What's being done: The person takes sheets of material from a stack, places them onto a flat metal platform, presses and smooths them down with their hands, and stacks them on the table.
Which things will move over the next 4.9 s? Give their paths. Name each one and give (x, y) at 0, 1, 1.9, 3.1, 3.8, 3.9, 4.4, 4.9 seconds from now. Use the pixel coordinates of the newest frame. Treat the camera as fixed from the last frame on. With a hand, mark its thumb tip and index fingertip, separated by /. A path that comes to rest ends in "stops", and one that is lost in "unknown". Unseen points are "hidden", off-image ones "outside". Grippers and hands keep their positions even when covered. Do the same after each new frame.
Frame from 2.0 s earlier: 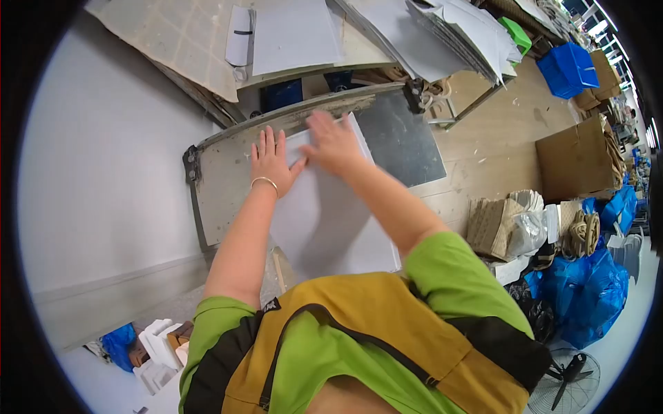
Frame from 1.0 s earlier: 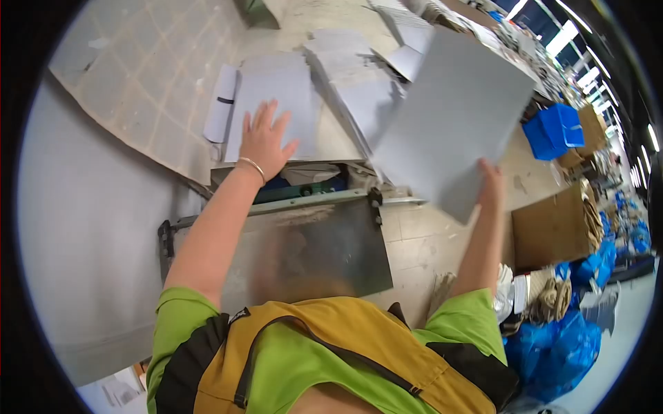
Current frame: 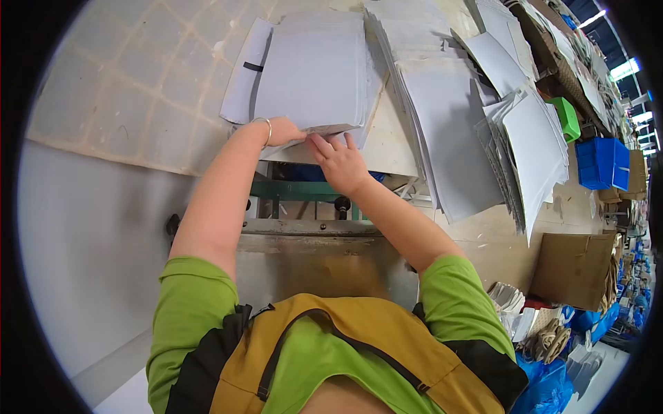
white sheet: (313, 78) (316, 74) (282, 62) (288, 282) (314, 283) stops
left hand: (304, 139)/(298, 142) (299, 135)/(283, 139) (261, 114)/(245, 124) (269, 290)/(257, 265) (291, 287)/(271, 251) stops
right hand: (320, 161)/(308, 141) (322, 158)/(321, 146) (318, 138)/(317, 117) (307, 281)/(313, 259) (313, 264)/(337, 238) (312, 263)/(337, 238) (311, 265)/(335, 238) (316, 270)/(326, 249)

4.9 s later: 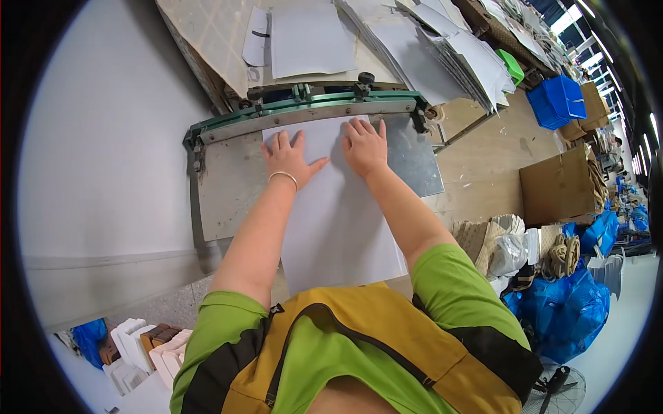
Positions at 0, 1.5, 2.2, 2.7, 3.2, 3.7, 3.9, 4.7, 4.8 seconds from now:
white sheet: (331, 202) (343, 179) (340, 205) (334, 197) (333, 197) (337, 201) (335, 205) (336, 220) (335, 216)
left hand: (324, 160)/(297, 131) (264, 195)/(255, 203) (324, 163)/(304, 139) (317, 148)/(299, 126) (316, 147)/(301, 128) (315, 148)/(303, 132) (313, 153)/(301, 134) unknown
right hand: (341, 142)/(345, 125) (370, 125)/(363, 122) (342, 153)/(349, 129) (334, 143)/(342, 120) stops

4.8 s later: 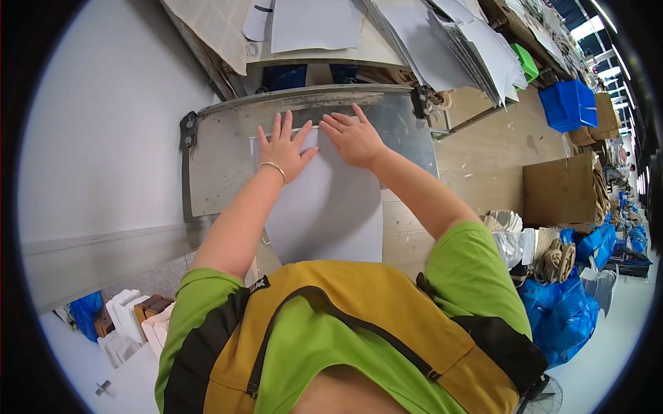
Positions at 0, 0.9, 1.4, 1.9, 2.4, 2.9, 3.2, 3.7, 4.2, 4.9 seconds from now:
white sheet: (323, 197) (323, 185) (327, 178) (326, 176) (328, 177) (329, 181) (331, 176) (462, 51) (484, 51) (493, 58)
white sheet: (315, 23) (315, 23) (315, 23) (315, 23) (315, 23) (315, 23) (315, 23) (315, 23) (319, 7) outside
left hand: (312, 150)/(306, 123) (332, 146)/(332, 120) (337, 145)/(339, 119) (334, 145)/(338, 119) (308, 142)/(297, 116) (285, 144)/(266, 121) (287, 139)/(271, 130) outside (307, 35)/(297, 38) outside
right hand: (334, 140)/(322, 122) (350, 126)/(339, 119) (367, 130)/(356, 120) (381, 128)/(379, 120) (340, 142)/(348, 105) (353, 124)/(376, 99) (368, 166)/(387, 143) (499, 85)/(496, 85) (500, 31)/(506, 27) (327, 28)/(328, 23)

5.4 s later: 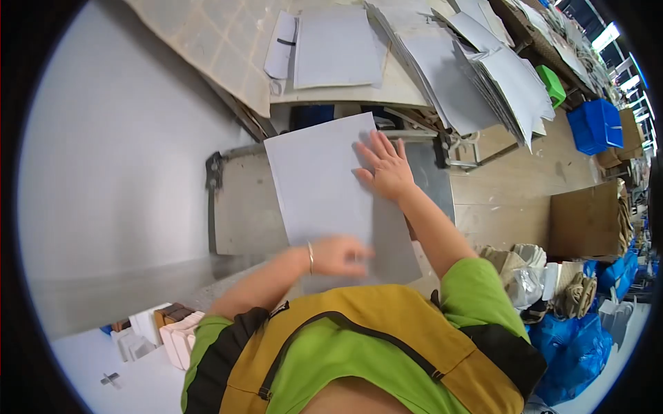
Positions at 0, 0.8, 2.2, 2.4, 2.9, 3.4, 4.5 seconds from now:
white sheet: (337, 199) (345, 229) (347, 246) (341, 245) (340, 244) (341, 243) (393, 227)
left hand: (357, 274)/(369, 256) (328, 179)/(311, 151) (320, 194)/(302, 168) (333, 194)/(318, 159) (324, 210)/(313, 173) (301, 217)/(284, 185) (273, 238)/(282, 241)

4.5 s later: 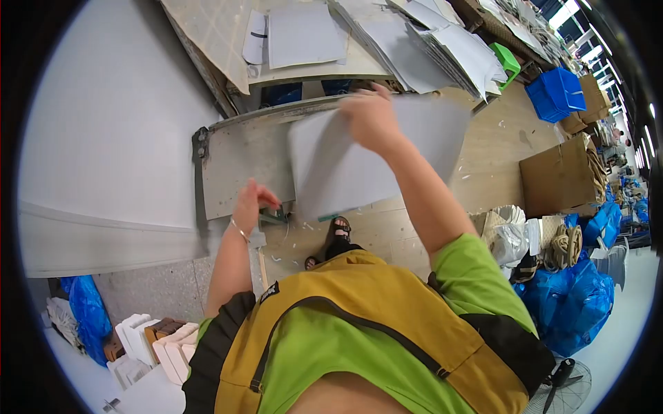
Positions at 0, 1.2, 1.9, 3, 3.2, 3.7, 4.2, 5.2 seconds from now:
white sheet: (373, 155) (325, 182) (324, 181) (323, 192) (321, 192) (337, 117) (470, 47) (471, 56)
white sheet: (306, 35) (306, 35) (306, 35) (306, 35) (306, 35) (306, 35) (306, 35) outside
left hand: (262, 185)/(271, 193) (315, 143)/(302, 118) (314, 143)/(296, 120) (300, 145)/(281, 120) (299, 146)/(280, 121) (307, 46)/(292, 41) (309, 62)/(306, 50) outside/(229, 1)

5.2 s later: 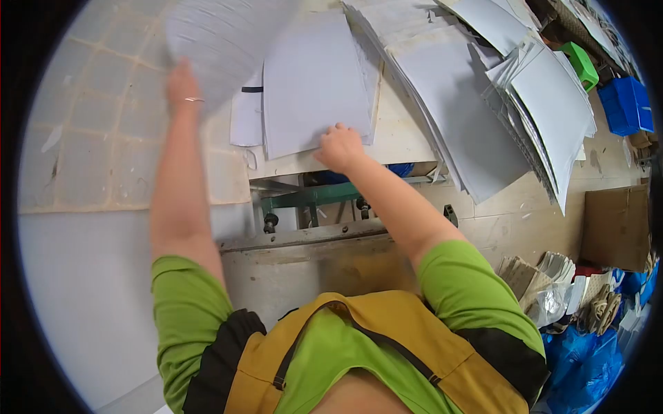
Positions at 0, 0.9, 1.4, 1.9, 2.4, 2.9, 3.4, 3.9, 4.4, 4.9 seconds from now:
white sheet: (228, 41) (350, 292) (349, 299) (348, 297) (348, 299) (351, 300) (348, 314) (344, 312) (350, 318) (349, 304)
left hand: (186, 59)/(186, 72) (351, 333)/(349, 312) (325, 293)/(304, 266) (326, 291)/(303, 260) (327, 288)/(298, 259) (327, 287)/(297, 260) (314, 293)/(285, 266) (301, 300)/(269, 283) (270, 307)/(262, 287) (316, 293)/(295, 268)
right hand: (321, 156)/(327, 151) (355, 284)/(356, 261) (339, 285)/(349, 259) (337, 278)/(347, 251) unknown

